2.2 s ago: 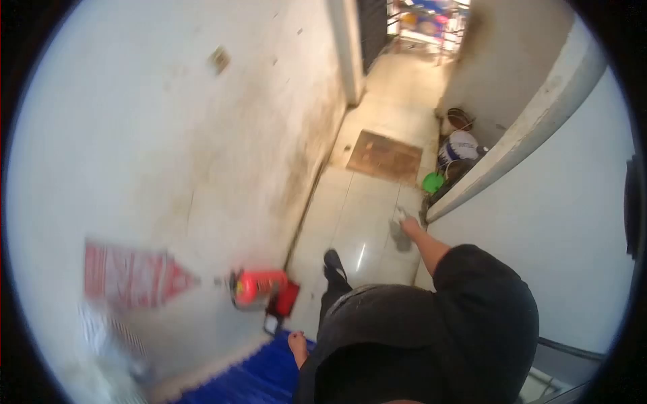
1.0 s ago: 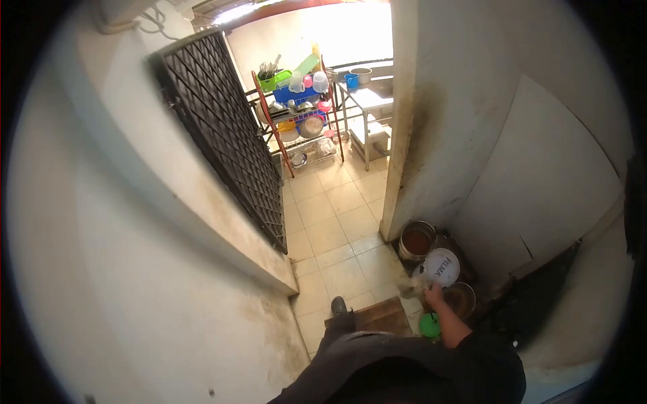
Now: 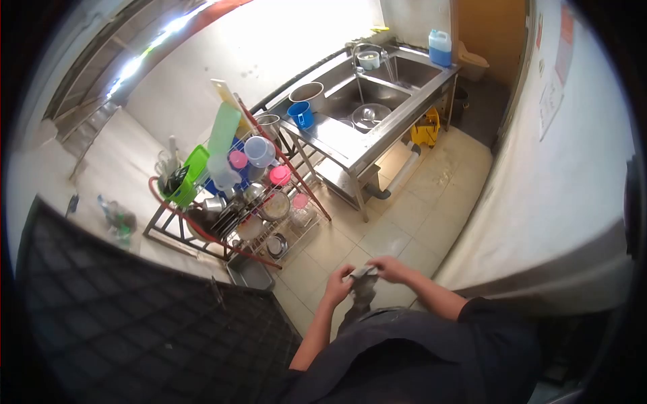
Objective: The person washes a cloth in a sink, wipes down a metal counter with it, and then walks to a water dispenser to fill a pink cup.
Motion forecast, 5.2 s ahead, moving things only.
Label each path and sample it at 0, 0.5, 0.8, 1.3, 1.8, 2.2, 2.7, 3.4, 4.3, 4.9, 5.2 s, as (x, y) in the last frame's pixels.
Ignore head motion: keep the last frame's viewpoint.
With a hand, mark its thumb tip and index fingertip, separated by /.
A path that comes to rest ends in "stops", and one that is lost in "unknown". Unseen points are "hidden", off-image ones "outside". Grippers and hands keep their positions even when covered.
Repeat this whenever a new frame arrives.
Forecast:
gray-beige cloth: (363, 287) (401, 167) (403, 126) (388, 80) (393, 73) (375, 73) (380, 87) (356, 86) (365, 81) stops
flexible chrome faucet sprayer: (384, 56) (384, 56) (384, 56) (384, 56) (384, 56) (378, 57) (361, 62) stops
left hand: (357, 274)/(357, 268) (393, 147)/(395, 146) (391, 104)/(391, 108) (366, 73)/(370, 74) (373, 69)/(376, 70) (371, 70)/(371, 75) (365, 85)/(365, 89) (354, 82)/(355, 83) (360, 86)/(363, 82) (361, 84)/(365, 85) (360, 81)/(362, 85)
right hand: (376, 273)/(367, 265) (413, 171)/(413, 166) (423, 135)/(422, 132) (407, 81)/(409, 84) (404, 69)/(404, 72) (380, 51)/(379, 56) (361, 57)/(362, 60) (357, 81)/(348, 79) (351, 79)/(344, 80) (362, 71)/(357, 75) (357, 67)/(359, 67)

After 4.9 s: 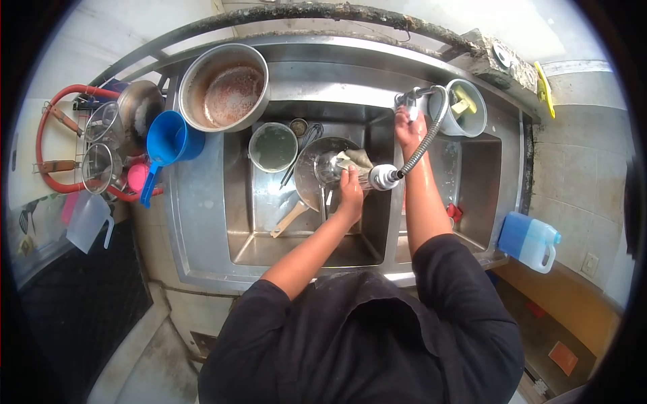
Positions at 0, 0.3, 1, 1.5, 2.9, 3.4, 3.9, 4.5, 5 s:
gray-beige cloth: (356, 164) (352, 163) (346, 159) (342, 156) (353, 188) (352, 185) (351, 181) (348, 194) (390, 198)
left hand: (352, 165)/(360, 166) (355, 163)/(356, 163) (348, 159)/(351, 158) (347, 159)/(351, 156) (332, 166)/(334, 167) (382, 175)/(376, 170) (333, 144)/(334, 157) (310, 171)/(317, 171) (351, 184)/(354, 180)
right hand: (420, 108)/(403, 102) (410, 111)/(418, 108) (369, 109)/(348, 104) (350, 132)/(337, 130) (388, 172)/(380, 168) (378, 164)/(369, 166) (385, 167)/(374, 164) (397, 179)/(386, 167) (398, 173)/(385, 172)

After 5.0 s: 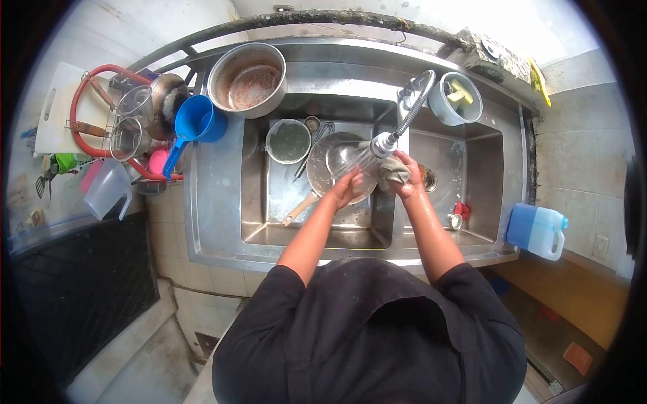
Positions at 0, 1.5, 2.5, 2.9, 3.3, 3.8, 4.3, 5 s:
gray-beige cloth: (392, 171) (363, 165) (362, 168) (363, 167) (363, 167) (364, 166) (367, 167) (362, 158)
left hand: (358, 165)/(361, 164) (340, 153)/(344, 149) (344, 160)/(341, 156) (369, 138)/(373, 140) (355, 134)/(361, 141) (337, 152)/(353, 155) (353, 149)/(355, 144) (346, 131)/(340, 135)
right hand: (398, 147)/(386, 146) (390, 152)/(381, 148) (384, 156)/(382, 144) (369, 149)/(366, 146) (366, 144)/(363, 143) (390, 151)/(386, 139) (387, 153)/(381, 145) (382, 138)/(374, 141)

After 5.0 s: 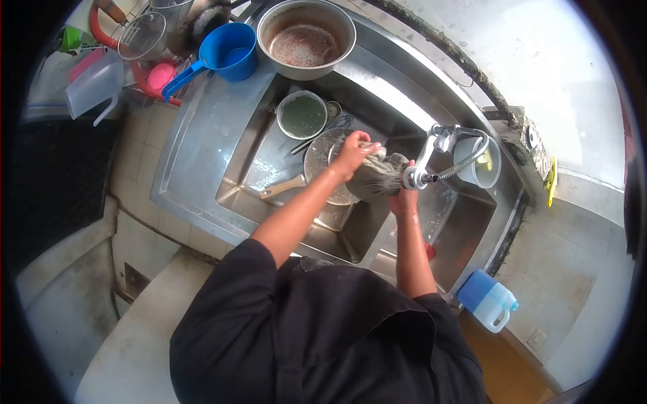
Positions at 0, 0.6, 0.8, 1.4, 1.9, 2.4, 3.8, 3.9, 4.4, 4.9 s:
gray-beige cloth: (378, 174) (357, 169) (353, 164) (346, 155) (341, 153) (363, 158) (385, 171) (385, 170) (391, 185) (375, 179)
left hand: (378, 141)/(369, 140) (333, 148)/(337, 134) (325, 140)/(329, 131) (316, 123)/(318, 119) (306, 118)/(306, 115) (367, 167)/(365, 165) (381, 162)/(377, 155) (387, 160)/(384, 154) (400, 182)/(399, 174) (387, 186)/(386, 181)
right hand: (405, 164)/(396, 162) (392, 179)/(397, 173) (395, 184)/(398, 176) (397, 178)/(401, 167) (391, 177)/(397, 168) (380, 171)/(377, 162) (407, 182)/(410, 179) (403, 178)/(404, 176) (414, 184)/(403, 178) (379, 160)/(371, 155)

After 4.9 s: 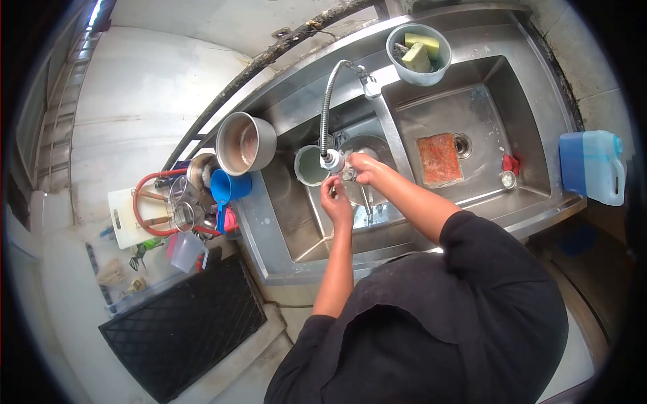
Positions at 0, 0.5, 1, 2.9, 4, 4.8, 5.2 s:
gray-beige cloth: (346, 175) (360, 168) (357, 157) (343, 153) (341, 181) (284, 264) (323, 210)
chrome tap handle: (372, 89) (372, 89) (372, 89) (372, 89) (370, 100) (347, 136) (347, 136)
left hand: (342, 177)/(343, 173) (344, 143)/(350, 139) (354, 165)/(350, 158) (327, 149)/(336, 133) (337, 177)/(330, 173) (250, 252)/(263, 245) (308, 194)/(310, 196)
right hand: (345, 156)/(338, 160) (367, 175)/(364, 176) (354, 144)/(346, 160) (348, 150)/(344, 147) (374, 81)/(362, 98) (282, 251)/(283, 269) (315, 231)/(322, 223)

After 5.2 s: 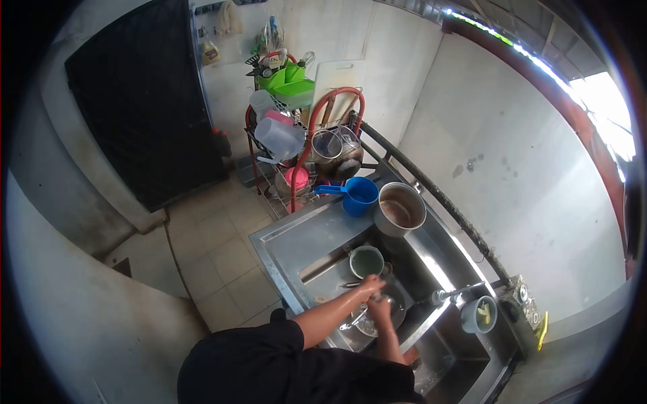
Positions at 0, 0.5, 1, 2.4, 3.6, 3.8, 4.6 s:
gray-beige cloth: (381, 296) (399, 292) (397, 322) (399, 311) (400, 313) (400, 302) hidden
left hand: (386, 279)/(382, 281) (388, 288)/(405, 269) (399, 304)/(408, 301) (405, 297)/(406, 290) (409, 297)/(424, 301) (391, 299)/(391, 297) (194, 231)/(196, 230)
right hand: (366, 296)/(370, 299) (404, 281)/(397, 286) (393, 305)/(396, 310) (400, 308)/(396, 308) (394, 320)/(403, 321) (393, 304)/(397, 300) (315, 283)/(323, 284)

